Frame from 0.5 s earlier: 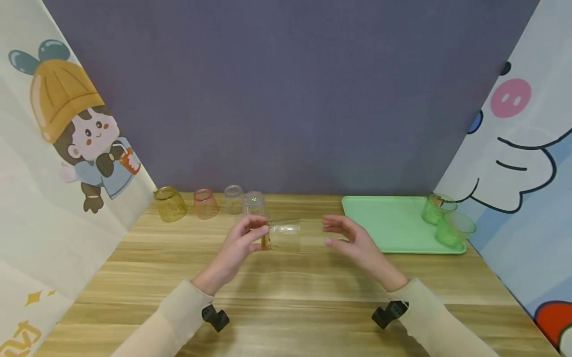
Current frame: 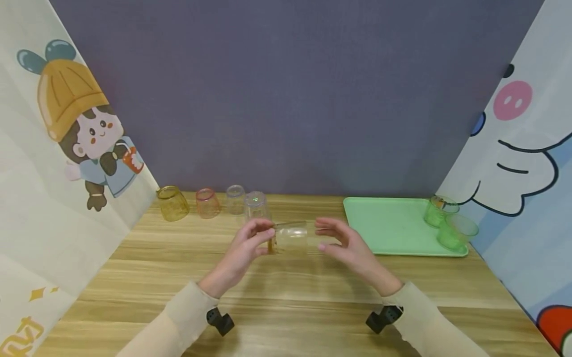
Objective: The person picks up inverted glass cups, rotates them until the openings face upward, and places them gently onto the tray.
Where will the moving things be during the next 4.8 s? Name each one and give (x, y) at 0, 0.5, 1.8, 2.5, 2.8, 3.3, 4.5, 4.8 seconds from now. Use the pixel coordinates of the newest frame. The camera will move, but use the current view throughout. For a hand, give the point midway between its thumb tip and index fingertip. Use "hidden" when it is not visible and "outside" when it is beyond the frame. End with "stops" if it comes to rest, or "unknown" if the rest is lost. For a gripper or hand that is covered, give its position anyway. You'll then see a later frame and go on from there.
yellow glass cup: (290, 237) (294, 238) (304, 242) (319, 241) (323, 241) (339, 242) (364, 241) (372, 234)
left hand: (275, 230) (281, 231) (290, 237) (280, 237) (276, 231) (267, 216) (263, 201) (263, 200)
right hand: (321, 234) (316, 235) (318, 237) (327, 236) (330, 236) (339, 237) (363, 236) (370, 229)

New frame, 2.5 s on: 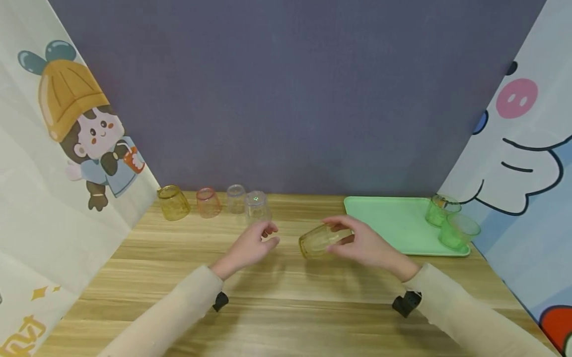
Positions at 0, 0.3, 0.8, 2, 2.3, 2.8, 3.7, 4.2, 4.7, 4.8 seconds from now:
yellow glass cup: (318, 241) (323, 241) (339, 242) (365, 241) (372, 234) (382, 221) (390, 221) (398, 215) (405, 211) (405, 211)
left hand: (280, 237) (276, 231) (267, 216) (263, 201) stops
right hand: (327, 236) (330, 235) (339, 237) (363, 236) (371, 229) (381, 217) (395, 212) (404, 205) (410, 202) (411, 202)

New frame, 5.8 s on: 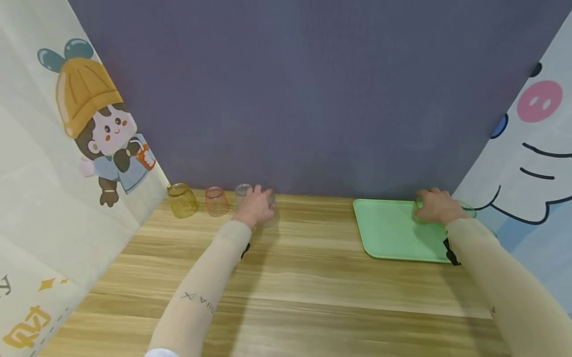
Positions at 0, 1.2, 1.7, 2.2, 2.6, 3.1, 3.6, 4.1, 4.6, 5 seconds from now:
yellow glass cup: (423, 211) (423, 211) (429, 183) stops
large clear glass cup: (265, 210) (266, 210) (268, 208) (269, 206) (273, 211) (282, 212) (287, 213) (291, 213) (296, 213) (298, 212)
left hand: (275, 198) (275, 198) (278, 194) (278, 195) (278, 197) (278, 197) (280, 200) (286, 202) stops
right hand: (424, 202) (422, 200) (399, 193) (381, 196) (372, 205) (363, 208) (359, 210) (354, 212) (349, 211) (346, 208)

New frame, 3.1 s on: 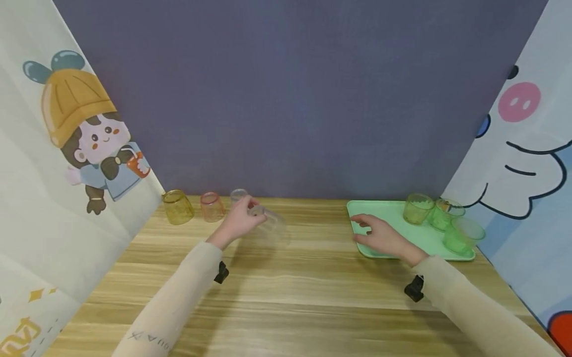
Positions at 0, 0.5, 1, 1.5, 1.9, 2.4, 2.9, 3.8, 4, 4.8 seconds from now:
large clear glass cup: (271, 226) (275, 228) (279, 228) (283, 228) (286, 228) (291, 230) (298, 233) (302, 236) (303, 237) (309, 238)
left hand: (264, 211) (265, 215) (269, 218) (271, 217) (272, 218) (277, 223) (282, 226) (288, 229) stops
right hand: (354, 228) (349, 230) (343, 232) (337, 231) (333, 228) (326, 228) (323, 228) (322, 230) stops

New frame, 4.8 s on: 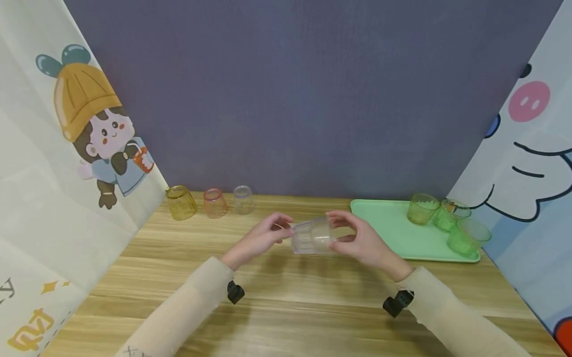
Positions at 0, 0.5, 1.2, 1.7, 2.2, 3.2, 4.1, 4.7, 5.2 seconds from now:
large clear glass cup: (313, 236) (326, 238) (349, 238) (366, 234) (378, 231) (402, 228) (416, 212) (421, 213) (424, 214)
left hand: (296, 228) (285, 220) (272, 206) (259, 199) (254, 194) (253, 194) (255, 189) stops
right hand: (330, 230) (341, 231) (360, 229) (374, 228) (383, 224) (405, 219) (418, 204) (423, 204) (427, 205)

